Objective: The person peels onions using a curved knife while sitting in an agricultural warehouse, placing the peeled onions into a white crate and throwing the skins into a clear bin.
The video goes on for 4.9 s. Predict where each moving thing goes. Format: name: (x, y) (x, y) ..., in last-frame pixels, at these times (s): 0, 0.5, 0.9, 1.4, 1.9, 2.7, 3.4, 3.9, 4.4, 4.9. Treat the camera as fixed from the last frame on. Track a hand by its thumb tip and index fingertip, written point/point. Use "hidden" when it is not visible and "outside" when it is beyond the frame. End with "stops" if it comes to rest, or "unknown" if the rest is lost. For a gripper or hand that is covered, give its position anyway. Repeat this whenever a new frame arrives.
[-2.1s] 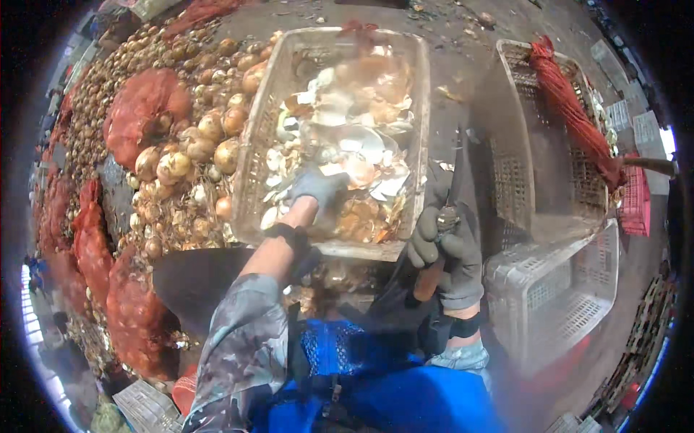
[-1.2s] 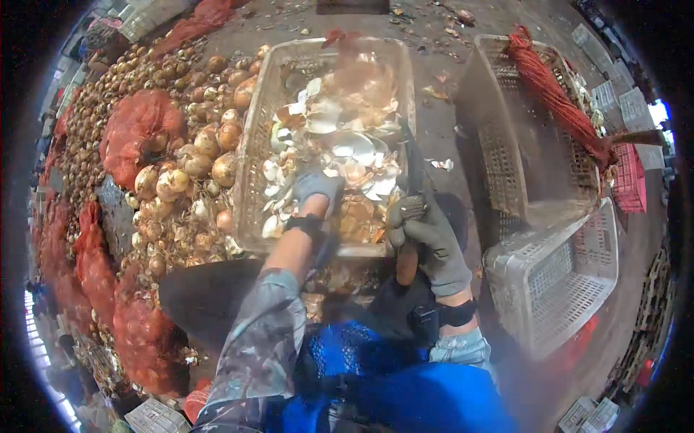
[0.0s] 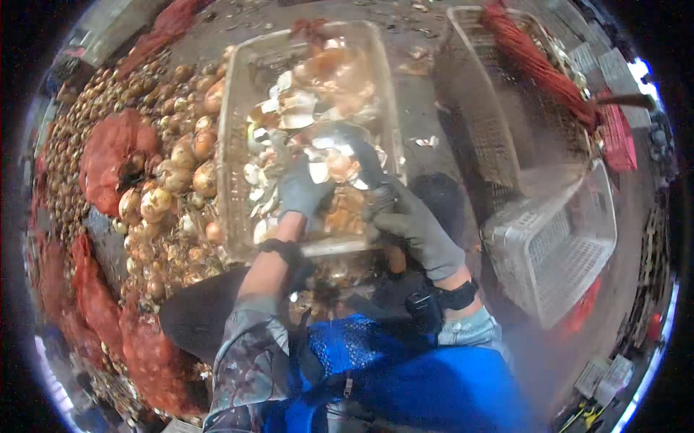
curved knife with wooden handle: (376, 184) hidden hidden hidden (322, 217) (296, 239) (304, 226) (367, 189) (339, 186) (284, 279)
small partly peeled pale onion: hidden (273, 161) (245, 189) (216, 209) (231, 243) (276, 276) (277, 269) (245, 283) (235, 205) (280, 259)
left hand: (330, 182)/(306, 161) (288, 165)/(272, 154) (253, 189)/(238, 178) (240, 206)/(226, 190) (259, 243)/(201, 218) (264, 289)/(235, 238) (288, 279)/(251, 236) (227, 296)/(250, 253) (222, 225)/(239, 183) (292, 305)/(295, 273)
right hand: (374, 220)/(364, 184) (402, 417)/(334, 419) outside outside (294, 276)/(303, 215) (303, 291)/(294, 232) (303, 266)/(303, 223) (345, 213)/(350, 172) (334, 232)/(335, 180) (315, 275)/(280, 251)

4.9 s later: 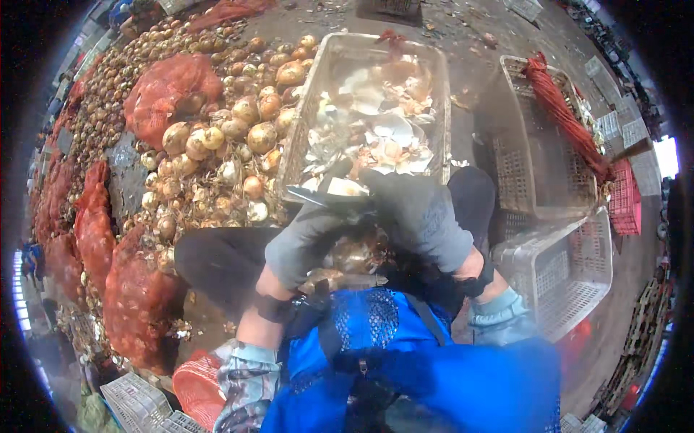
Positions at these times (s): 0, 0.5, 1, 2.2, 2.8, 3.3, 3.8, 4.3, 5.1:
curved knife with wooden handle: (352, 202) (418, 165) (381, 141) (372, 176) (371, 162) (370, 187) (387, 223) (380, 219) (343, 211)
small partly peeled pale onion: (345, 193) (348, 228) (217, 274) hidden hidden hidden hidden hidden hidden
large golden onion: hidden hidden hidden hidden hidden (261, 195) (304, 170) (298, 180) (303, 155)
left hand: (341, 240)/(353, 210) (346, 241)/(359, 213) (228, 277)/(211, 249) (231, 233)/(218, 225) (211, 187)/(195, 178) (294, 203)/(266, 169) (290, 162)/(294, 140) (265, 162)/(287, 151) (251, 167)/(283, 147)
right hand: (380, 206)/(361, 174) (412, 177)/(400, 155) (375, 175)/(370, 131) (363, 195)/(373, 174) (357, 181)/(366, 162) (376, 211)/(365, 200) (387, 247)/(376, 234) (383, 239)/(380, 226) (350, 238)/(334, 248)

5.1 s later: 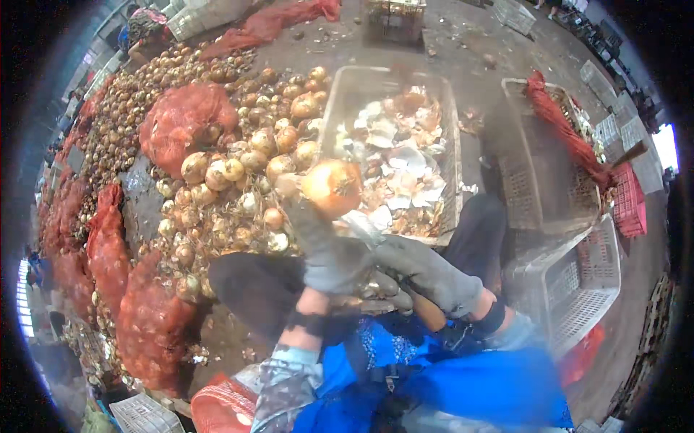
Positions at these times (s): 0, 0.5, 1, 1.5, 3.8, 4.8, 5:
curved knife with wooden handle: (375, 240) (422, 249) (405, 239) (402, 238) hidden hidden (390, 233)
large golden onion: (332, 188) (298, 196) (316, 202) (323, 201) (332, 230) (339, 245) (340, 244)
left hand: (285, 201)/(311, 181) (297, 215)/(295, 189) (304, 219)/(309, 197) (288, 208)/(329, 193) (332, 229)/(349, 216) (349, 234)/(352, 236) (334, 232)/(351, 238)
right hand: (383, 264)/(367, 274) (438, 266)/(428, 273) (406, 256)/(396, 265) (403, 259)/(394, 266) (399, 173)/(384, 181) (396, 237)/(379, 242) (388, 248)/(376, 240)

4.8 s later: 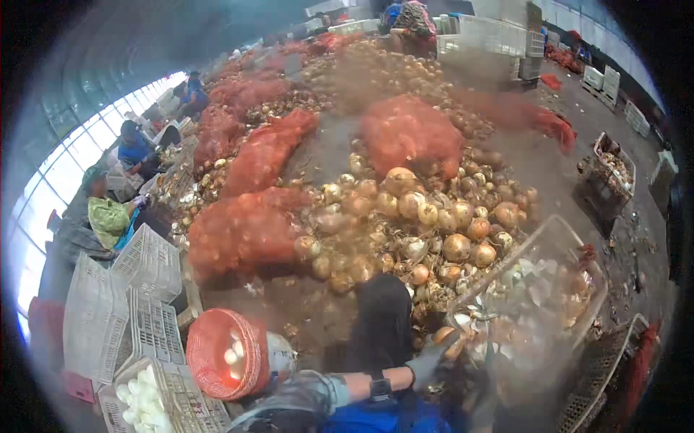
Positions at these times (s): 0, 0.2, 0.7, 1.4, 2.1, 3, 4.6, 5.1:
curved knife with wooden handle: hidden (486, 367) (489, 370) (494, 373) (477, 387) (472, 383) (505, 362) (548, 362)
large golden onion: (448, 342) (449, 342) (462, 352) (457, 338) (458, 348) (459, 348) (439, 334) (436, 338)
left hand: (464, 343)/(460, 344) (457, 332)/(457, 344) (468, 340)/(467, 347) (450, 324)/(463, 343) (462, 340)/(460, 335) (469, 340)/(458, 338) (413, 373)/(436, 357) (412, 338)/(450, 341)
right hand: (484, 373)/(471, 365) (475, 376)/(473, 363) (497, 373)/(494, 359) (476, 389)/(486, 380) (469, 391)/(483, 381) (465, 392)/(478, 383) (502, 367)/(488, 358) (524, 370)/(543, 354)

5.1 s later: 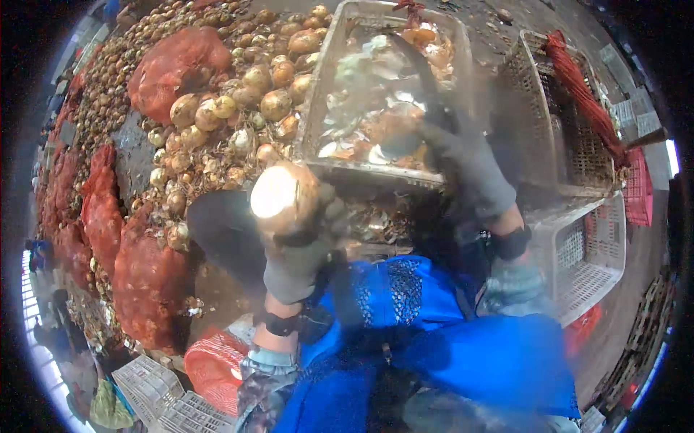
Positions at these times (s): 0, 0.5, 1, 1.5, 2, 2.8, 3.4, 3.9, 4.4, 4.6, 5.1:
curved knife with wooden handle: (436, 108) (377, 155) (386, 148) (394, 192) (357, 185) (378, 179) (381, 197) (373, 251) (387, 139) (381, 157) (375, 173)
large golden onion: (285, 197) (342, 181) (317, 171) (310, 186) (302, 164) (340, 215) (353, 231) (325, 206) (305, 177) (338, 178) (344, 209)
left hand: (254, 225)/(310, 185) (343, 195)/(336, 166) (293, 183)/(325, 163) (329, 208)/(291, 151) (282, 175)/(311, 150) (316, 236)/(331, 195) (323, 229)/(344, 200) (292, 196)/(327, 188) (264, 176)/(302, 149) (327, 184)/(323, 155) (361, 219)/(317, 172)
right hand: (415, 138)/(424, 106) (361, 204)/(365, 153) (379, 195)/(382, 153) (416, 231)/(409, 197) (360, 225)/(357, 201) (370, 216)/(372, 178) (370, 225)/(368, 207) (367, 273)/(378, 238) (383, 166)/(388, 144) (368, 194)/(365, 166) (372, 224)/(362, 182)

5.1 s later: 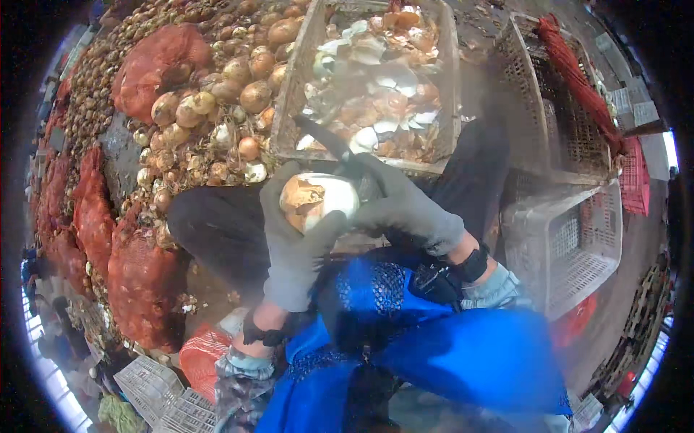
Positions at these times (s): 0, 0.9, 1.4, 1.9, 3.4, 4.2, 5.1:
curved knife with wooden handle: (351, 165) (359, 165) (363, 172) (406, 137) (393, 93) (428, 157) (359, 107)
large golden onion: (319, 204) (299, 203) (295, 193) (270, 186) (190, 375) hidden hidden
left hand: (337, 214)/(290, 166) (275, 196)/(314, 176) (268, 203)/(282, 178) (245, 191)/(285, 171) (184, 374)/(186, 367) (217, 107)/(195, 100) (160, 143)/(175, 132)
right hand: (347, 219)/(339, 174) (351, 223)/(341, 181) (358, 233)/(347, 183) (401, 210)/(380, 165) (394, 106)/(392, 107) (414, 154)/(426, 138) (352, 140)/(363, 113)

